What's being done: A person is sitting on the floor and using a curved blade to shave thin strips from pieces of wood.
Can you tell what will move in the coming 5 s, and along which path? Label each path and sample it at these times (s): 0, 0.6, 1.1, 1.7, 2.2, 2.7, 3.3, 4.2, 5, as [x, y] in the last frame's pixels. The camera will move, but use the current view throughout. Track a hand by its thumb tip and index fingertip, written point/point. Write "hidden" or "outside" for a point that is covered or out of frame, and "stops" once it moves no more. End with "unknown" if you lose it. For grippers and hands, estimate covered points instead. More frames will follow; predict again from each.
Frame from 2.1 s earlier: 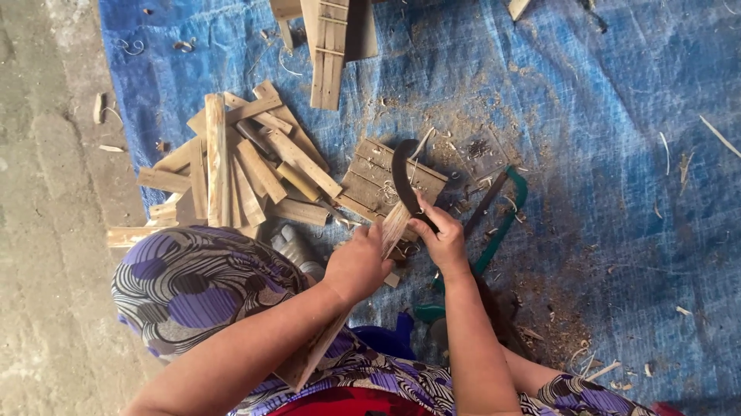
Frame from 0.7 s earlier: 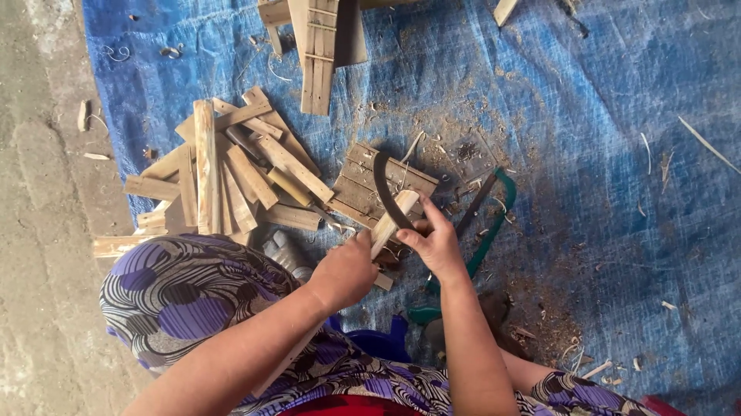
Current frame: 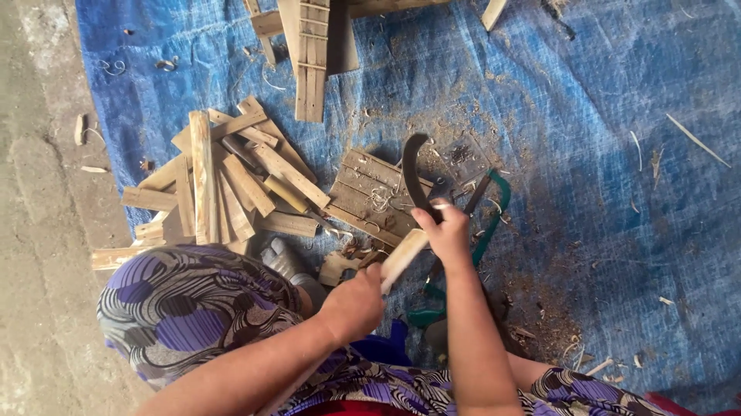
curved blade with long dark handle: [442, 229] [415, 246] [437, 221] [401, 251] [439, 258] [509, 280] [540, 297] stops
green hacksaw: [479, 237] [479, 237] [479, 237] [479, 237] [479, 237] [479, 237] [479, 237] [480, 236] [441, 219]
pale shaved wooden slat: [347, 312] [337, 299] [344, 295] [197, 114] [207, 131] [180, 198] [270, 208] [376, 194] [382, 196]
left hand: [377, 299]/[371, 277] [377, 267]/[379, 257] [376, 283]/[383, 261] [226, 104]/[232, 98] [225, 121]/[225, 129] [131, 173]/[163, 171] [265, 182]/[261, 191] [271, 164]/[269, 160] [344, 191]/[342, 179]
right hand: [409, 214]/[423, 206] [398, 240]/[415, 198] [414, 212]/[408, 206] [390, 245]/[404, 210] [455, 271]/[454, 263] [517, 290]/[520, 292] [467, 282]/[483, 294] [473, 261]/[494, 250] [433, 272]/[439, 249]

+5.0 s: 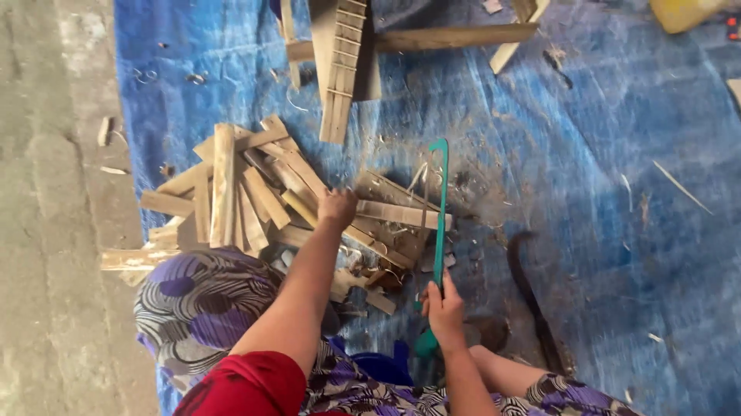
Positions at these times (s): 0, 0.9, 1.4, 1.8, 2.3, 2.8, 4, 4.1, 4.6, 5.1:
green hacksaw: [441, 237] [425, 238] [425, 243] [425, 243] [435, 248] [432, 252] [429, 242] [430, 240] [426, 236] [423, 210]
left hand: [349, 206]/[348, 195] [374, 224]/[374, 220] [374, 222]/[372, 219] [374, 222]/[372, 220] [373, 223]/[371, 217] [378, 220]/[374, 211] [380, 216]/[375, 208] [379, 217]/[383, 207] [378, 220]/[377, 210] [376, 219]/[376, 210]
right hand: [432, 286]/[438, 265] [427, 281]/[434, 263] [428, 287]/[437, 268] [426, 283]/[434, 265] [442, 300]/[449, 290] [439, 324]/[444, 306] [433, 310]/[439, 296] [434, 309]/[440, 295] [430, 301]/[437, 288] [419, 264]/[423, 258]

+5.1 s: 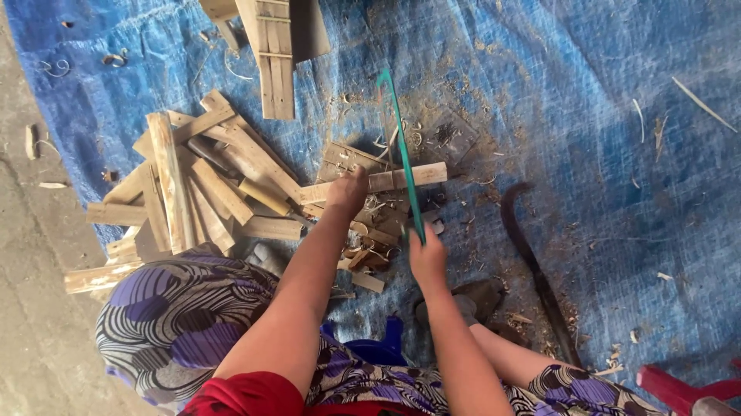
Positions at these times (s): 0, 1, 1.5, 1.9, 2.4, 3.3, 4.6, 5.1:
green hacksaw: [408, 171] [398, 207] [402, 210] [402, 210] [389, 141] [405, 219] [466, 210] [455, 212]
pale shaved wooden slat: [374, 183] [378, 180] [378, 179] [379, 178] [377, 174] [376, 176] [344, 155] [220, 159]
left hand: [359, 184]/[358, 173] [361, 181]/[365, 168] [365, 182]/[361, 173] [364, 181]/[367, 172] [361, 184]/[359, 170] [362, 183]/[370, 169] [339, 164]/[339, 154] [219, 172]/[211, 172]
right hand: [409, 233]/[414, 225] [411, 285]/[416, 269] [417, 291]/[424, 275] [414, 290]/[420, 275] [400, 213]/[401, 206] [431, 294]/[437, 278] [478, 292]/[474, 276] [464, 260]/[458, 270]

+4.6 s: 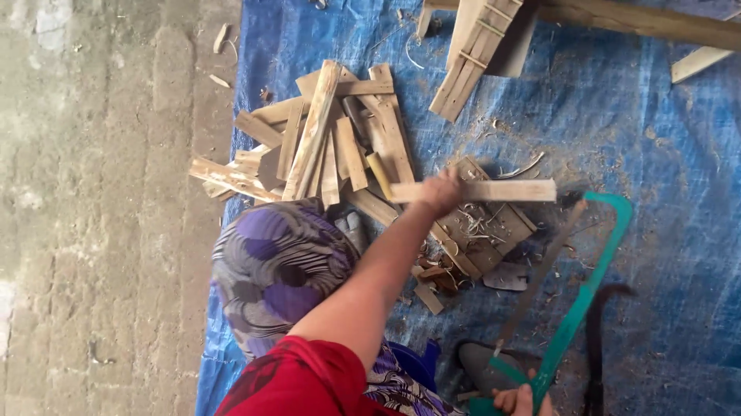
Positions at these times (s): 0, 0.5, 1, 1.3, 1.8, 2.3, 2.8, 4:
green hacksaw: [556, 303] [544, 300] [557, 310] [586, 323] [575, 277] [563, 261] [566, 259] [583, 300]
pale shaved wooden slat: [472, 191] [361, 137] [350, 159] [347, 161] [358, 168] [369, 164] [349, 151] [347, 177]
wide brown wooden slat: [395, 121] [395, 121] [395, 121] [395, 121] [395, 121] [395, 121] [395, 121] [506, 172]
long thick pale wooden stick: [313, 129] [313, 129] [313, 129] [313, 129] [313, 129] [313, 129] [310, 128] [299, 156]
left hand: [455, 193]/[459, 183] [350, 146]/[343, 142] [358, 150]/[349, 140] [357, 162]/[353, 144] [370, 168]/[364, 154] [393, 144]/[395, 119] [370, 137]/[362, 135] [499, 154]/[500, 142]
right hand: [529, 388]/[530, 369] [536, 352]/[525, 358] [541, 366]/[530, 369] [543, 369]/[533, 369] [494, 304]/[524, 306] [485, 304]/[507, 300] [484, 305]/[508, 301] [507, 313]/[528, 316]

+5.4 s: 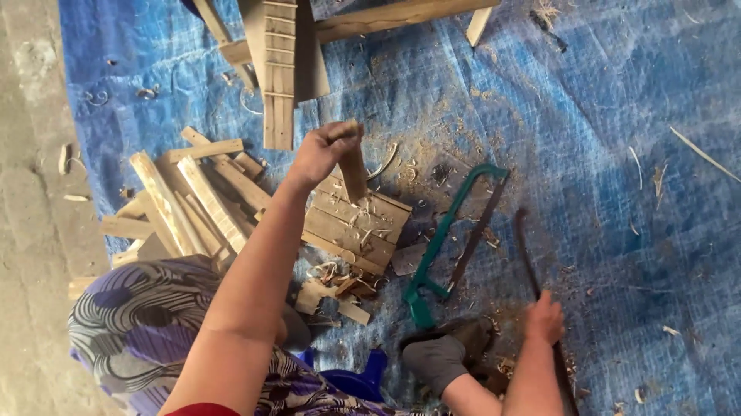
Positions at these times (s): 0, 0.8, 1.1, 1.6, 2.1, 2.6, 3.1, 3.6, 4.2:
curved blade with long dark handle: [544, 310] [478, 295] [383, 286] [361, 280] [366, 275] [356, 275] [349, 282] [353, 271] [387, 267]
wide brown wooden slat: [351, 164] [346, 181] [340, 189] [333, 196] [332, 201] [330, 201] [328, 201] [324, 199] [293, 210]
left hand: [354, 143]/[359, 130] [338, 178]/[335, 185] [333, 197]/[321, 194] [320, 207]/[315, 208] [316, 210]/[309, 211] [309, 213]/[304, 215] [308, 209]/[303, 215] [305, 215]/[298, 221] [267, 227]/[261, 245]
right hand: [534, 303]/[543, 294] [462, 308]/[464, 272] [365, 264]/[365, 236] [345, 259]/[347, 251] [349, 255]/[351, 251] [341, 255]/[350, 245] [332, 258]/[339, 258] [339, 253]/[346, 248] [376, 248]/[381, 247]

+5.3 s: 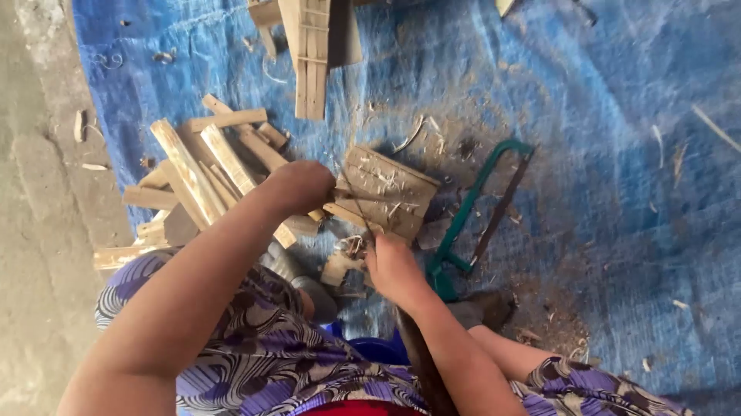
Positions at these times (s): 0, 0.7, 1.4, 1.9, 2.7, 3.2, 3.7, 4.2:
curved blade with long dark handle: [388, 268] [387, 266] [386, 259] [393, 249] [410, 239] [410, 244] [406, 246] [396, 245]
wide brown wooden slat: [350, 195] [345, 192] [345, 190] [346, 179] [368, 148] [366, 147] [362, 146] [358, 145]
left hand: [328, 199]/[322, 196] [317, 197]/[313, 193] [323, 195]/[318, 190] [336, 182]/[334, 171] [373, 138]/[353, 127] [367, 137]/[350, 126] [362, 134]/[346, 124] [358, 136]/[342, 125]
right hand: [368, 252]/[376, 243] [367, 246]/[375, 246] [371, 233]/[377, 228] [379, 227]/[382, 229] [399, 218]/[402, 218] [398, 223]/[400, 226] [387, 225]/[392, 226] [384, 218]/[389, 220]

